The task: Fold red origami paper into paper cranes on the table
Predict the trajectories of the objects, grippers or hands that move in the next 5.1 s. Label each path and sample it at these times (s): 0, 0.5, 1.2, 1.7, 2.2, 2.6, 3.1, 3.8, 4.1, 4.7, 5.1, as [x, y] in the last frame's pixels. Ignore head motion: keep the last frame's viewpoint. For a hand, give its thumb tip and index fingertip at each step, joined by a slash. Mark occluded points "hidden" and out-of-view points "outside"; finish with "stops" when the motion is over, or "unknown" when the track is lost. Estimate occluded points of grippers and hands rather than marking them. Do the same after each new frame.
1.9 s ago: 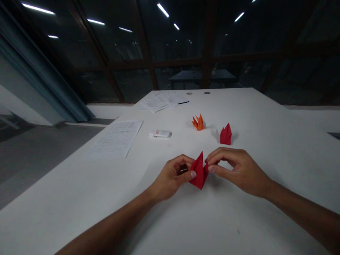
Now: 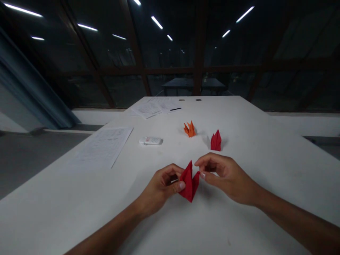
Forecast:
red paper crane: [189, 183] [190, 184] [188, 181] [188, 178] [190, 180] [190, 180] [185, 177] [182, 166] [185, 168] [184, 164] [184, 164]
left hand: [188, 183]/[186, 179] [187, 184]/[187, 180] [187, 182]/[186, 176] [185, 177]/[187, 171] [191, 186]/[185, 174] [187, 183]/[184, 168] [177, 170]/[173, 159] [166, 165]/[165, 156] [173, 166]/[173, 167] [170, 161]/[170, 164] [171, 161]/[170, 162]
right hand: [201, 175]/[197, 168] [197, 181]/[195, 177] [197, 172]/[196, 172] [198, 173]/[201, 179] [197, 175]/[198, 183] [195, 178]/[194, 185] [197, 172]/[197, 178] [201, 165]/[202, 171] [201, 167]/[202, 173] [203, 162]/[204, 170] [203, 162]/[204, 168]

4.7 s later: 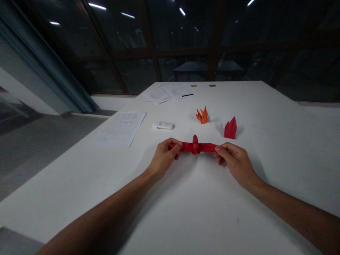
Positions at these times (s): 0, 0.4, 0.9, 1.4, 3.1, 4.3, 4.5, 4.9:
red paper crane: [196, 147] [196, 147] [197, 147] [198, 146] [201, 152] [201, 155] [200, 157] [200, 158]
left hand: [183, 143]/[182, 147] [184, 143]/[182, 145] [184, 143]/[181, 141] [182, 142]/[178, 142] [184, 142]/[188, 147] [192, 155]/[196, 150] [192, 155]/[196, 149] [194, 157]/[195, 154]

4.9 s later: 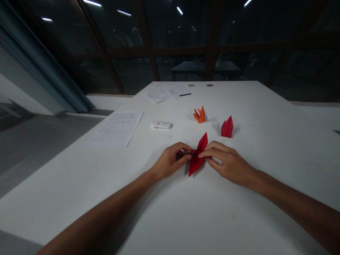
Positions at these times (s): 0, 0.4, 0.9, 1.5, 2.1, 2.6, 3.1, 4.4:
red paper crane: [198, 157] [196, 163] [200, 171] [190, 148] [196, 154] [204, 166] [198, 156] [194, 144]
left hand: [191, 156]/[192, 153] [193, 158]/[192, 158] [195, 161]/[192, 161] [184, 144]/[182, 137] [193, 154]/[190, 147] [198, 161]/[197, 147] [193, 155]/[191, 146] [189, 142]/[187, 141]
right hand: [207, 158]/[197, 158] [204, 164]/[199, 166] [206, 160]/[201, 162] [213, 141]/[210, 135] [204, 154]/[200, 147] [215, 154]/[206, 153] [210, 154]/[204, 151] [214, 144]/[212, 140]

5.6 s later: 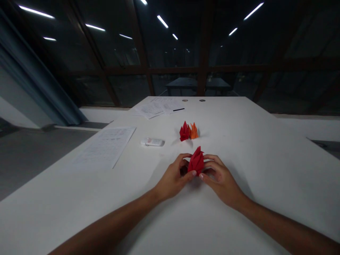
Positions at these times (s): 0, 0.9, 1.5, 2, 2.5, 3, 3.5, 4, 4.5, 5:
red paper crane: [197, 162] [194, 164] [196, 171] [195, 169] [194, 173] [191, 177] [191, 168] [194, 171] [199, 169] [200, 167]
left hand: [197, 172]/[194, 157] [191, 164]/[191, 157] [192, 167]/[190, 168] [196, 175]/[193, 159] [193, 168]/[196, 165] [193, 170]/[198, 171] [191, 163]/[191, 164] [195, 174]/[192, 170] [195, 171]/[191, 169] [196, 174]/[193, 162]
right hand: [200, 173]/[198, 171] [201, 173]/[195, 166] [200, 169]/[200, 167] [203, 167]/[200, 164] [204, 166]/[200, 158] [203, 170]/[202, 172] [204, 165]/[206, 169] [199, 174]/[197, 171] [199, 176]/[196, 166] [198, 177]/[194, 167]

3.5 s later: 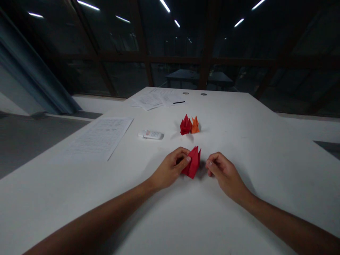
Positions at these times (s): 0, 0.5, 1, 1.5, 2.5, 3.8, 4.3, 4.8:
red paper crane: [193, 164] [196, 167] [201, 165] [202, 162] [201, 163] [197, 169] [195, 165] [197, 166]
left hand: [192, 158]/[193, 159] [198, 171]/[194, 166] [198, 167]/[192, 164] [198, 170]/[195, 157] [200, 174]/[199, 159] [196, 169]/[195, 170] [196, 164]/[193, 168] [198, 168]/[196, 160]
right hand: [207, 161]/[209, 165] [200, 170]/[198, 167] [201, 172]/[198, 162] [200, 173]/[196, 163] [197, 178]/[195, 161] [201, 168]/[202, 172] [196, 177]/[197, 160] [201, 168]/[204, 169]

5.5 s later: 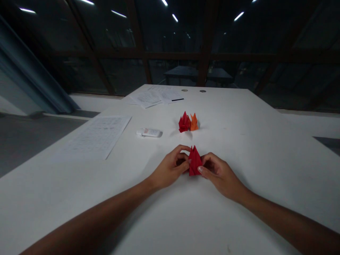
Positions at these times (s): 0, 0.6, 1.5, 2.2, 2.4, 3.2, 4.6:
red paper crane: [194, 163] [191, 169] [189, 172] [191, 170] [190, 165] [199, 171] [189, 167]
left hand: [193, 161]/[193, 154] [189, 151]/[184, 149] [190, 157]/[190, 157] [190, 156]/[188, 157] [187, 151]/[186, 152] [190, 156]/[189, 154] [195, 168]/[194, 152]
right hand: [199, 167]/[200, 167] [199, 176]/[198, 178] [199, 174]/[193, 156] [204, 171]/[198, 153] [204, 166]/[199, 151] [196, 169]/[193, 171] [197, 169]/[194, 163]

